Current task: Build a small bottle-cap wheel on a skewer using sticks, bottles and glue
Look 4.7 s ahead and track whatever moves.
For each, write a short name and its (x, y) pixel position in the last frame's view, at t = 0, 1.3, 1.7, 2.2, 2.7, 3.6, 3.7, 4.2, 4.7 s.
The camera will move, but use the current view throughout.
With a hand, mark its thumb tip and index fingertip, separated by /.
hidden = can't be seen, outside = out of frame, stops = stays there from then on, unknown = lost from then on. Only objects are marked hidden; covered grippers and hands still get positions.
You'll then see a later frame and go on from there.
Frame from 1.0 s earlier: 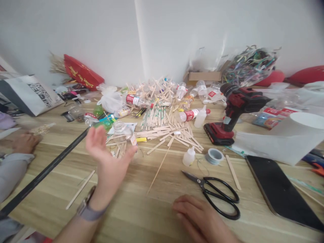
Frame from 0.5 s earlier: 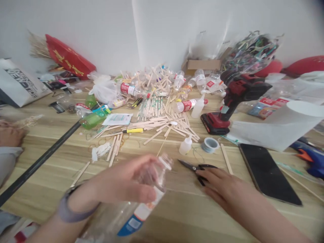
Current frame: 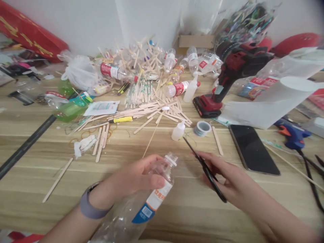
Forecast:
clear plastic bottle with blue, white and orange label: (138, 206) (140, 192) (146, 195) (148, 195) (148, 202) (155, 203) (155, 203) (147, 203) (145, 206)
black-handled scissors: (207, 170) (222, 158) (207, 179) (207, 180) (208, 173) (190, 181) (189, 182) (200, 188) (197, 188)
left hand: (167, 182)/(170, 168) (159, 152)/(167, 155) (172, 161)/(172, 157) (173, 164)/(173, 158) (176, 176)/(172, 159) (179, 172)/(170, 148) (179, 173)/(171, 148) (178, 158)/(181, 161) (174, 158)/(176, 163)
right hand: (201, 173)/(190, 154) (206, 156)/(193, 148) (191, 167)/(180, 156) (190, 171)/(180, 160) (190, 170)/(188, 178) (196, 173)/(187, 146) (196, 173)/(186, 146) (194, 175)/(185, 147) (187, 179)/(179, 153)

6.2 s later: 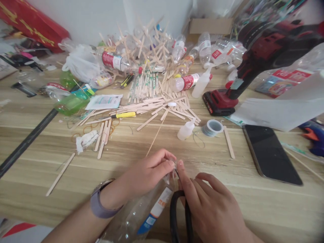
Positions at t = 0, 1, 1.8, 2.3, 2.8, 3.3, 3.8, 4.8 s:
clear plastic bottle with blue, white and orange label: (143, 211) (140, 211) (140, 212) (140, 211) (140, 212) (138, 209) stops
black-handled scissors: (180, 201) (185, 202) (188, 196) (195, 202) (182, 207) (189, 205) (194, 205) (192, 203)
left hand: (174, 161)/(177, 166) (172, 162)/(174, 165) (171, 162)/(173, 164) (171, 161)/(174, 160) (170, 162)/(173, 160) (172, 162)/(174, 161) (172, 161)/(177, 164) (169, 162)/(173, 168)
right hand: (189, 188)/(176, 159) (190, 181)/(172, 155) (185, 179)/(167, 154) (180, 179)/(175, 152) (191, 182)/(182, 153) (191, 178)/(173, 149) (181, 178)/(177, 151) (179, 180)/(177, 151)

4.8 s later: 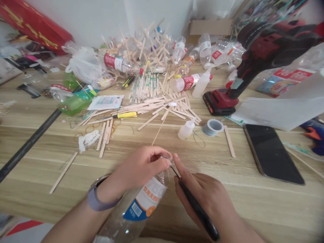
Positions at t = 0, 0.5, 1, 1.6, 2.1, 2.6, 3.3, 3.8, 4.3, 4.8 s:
black-handled scissors: (192, 199) (190, 201) (190, 201) (197, 198) (196, 199) (195, 199) (196, 195) (210, 177) (202, 173) (199, 171)
left hand: (169, 161)/(173, 167) (170, 161)/(174, 167) (173, 164)/(173, 162) (173, 161)/(177, 162) (173, 162)/(177, 167) (173, 161)/(179, 162) (172, 160)/(177, 165) (166, 164)/(167, 165) (165, 168)/(167, 166) (166, 164)/(166, 161)
right hand: (180, 178)/(177, 149) (181, 177)/(177, 150) (182, 177)/(174, 151) (181, 177)/(175, 151) (182, 177)/(175, 151) (181, 178)/(174, 152) (182, 176)/(173, 151) (186, 169)/(183, 170) (178, 162)/(187, 179) (185, 165)/(186, 174)

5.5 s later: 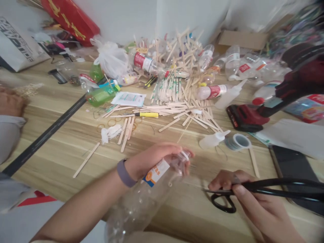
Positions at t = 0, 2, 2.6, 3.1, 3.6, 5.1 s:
clear plastic bottle with blue, white and orange label: (146, 194) (163, 194) (167, 197) (165, 197) (165, 200) (164, 197)
black-handled scissors: (248, 188) hidden (228, 201) (221, 198) (219, 200) (219, 200)
left hand: (184, 151)/(194, 157) (199, 162)/(195, 163) (205, 165)/(198, 166) (201, 164)/(196, 165) (204, 172)/(195, 168) (202, 167)/(191, 167)

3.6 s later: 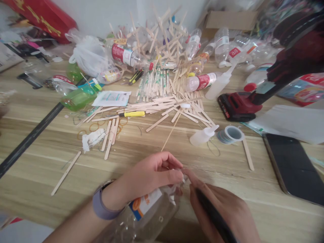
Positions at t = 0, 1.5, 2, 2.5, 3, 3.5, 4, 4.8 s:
clear plastic bottle with blue, white and orange label: (146, 215) (143, 214) (138, 213) (141, 212) (141, 212) (143, 212) (142, 212) (140, 216)
black-handled scissors: (208, 206) (206, 210) (205, 206) (205, 208) (210, 209) (210, 209) (214, 209) (200, 198)
left hand: (189, 176)/(182, 171) (185, 173)/(178, 170) (179, 171)/(177, 179) (180, 169)/(180, 184) (179, 164)/(184, 174) (181, 164)/(183, 170) (182, 167)/(184, 173) (177, 169)/(176, 173)
right hand: (191, 192)/(179, 171) (191, 196)/(179, 168) (190, 196)/(179, 167) (189, 193)/(176, 172) (193, 198)/(184, 166) (191, 196)/(181, 167) (196, 198)/(179, 175) (189, 195)/(174, 173)

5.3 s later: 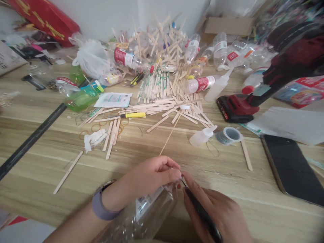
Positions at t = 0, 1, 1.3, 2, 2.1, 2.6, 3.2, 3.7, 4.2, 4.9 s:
clear plastic bottle with blue, white and orange label: (143, 215) (145, 214) (144, 214) (143, 215) (143, 215) (143, 216) (141, 214) (142, 215) (138, 218) (142, 220)
black-handled scissors: (197, 205) (209, 207) (204, 201) (210, 205) (210, 205) (203, 209) (206, 202) (203, 199) (199, 201) (202, 198)
left hand: (183, 175)/(181, 174) (183, 167)/(184, 169) (187, 172)/(182, 170) (181, 167)/(181, 166) (181, 167)/(181, 166) (185, 171)/(181, 169) (180, 172)/(181, 169) (179, 171)/(180, 167) (184, 180)/(179, 173) (183, 174)/(179, 170)
right hand: (190, 193)/(179, 175) (191, 195)/(179, 172) (190, 192)/(183, 197) (194, 196)/(182, 167) (194, 196)/(181, 167) (191, 194)/(178, 171) (190, 194)/(178, 184) (188, 193)/(178, 185) (186, 197)/(176, 195) (186, 196)/(173, 181)

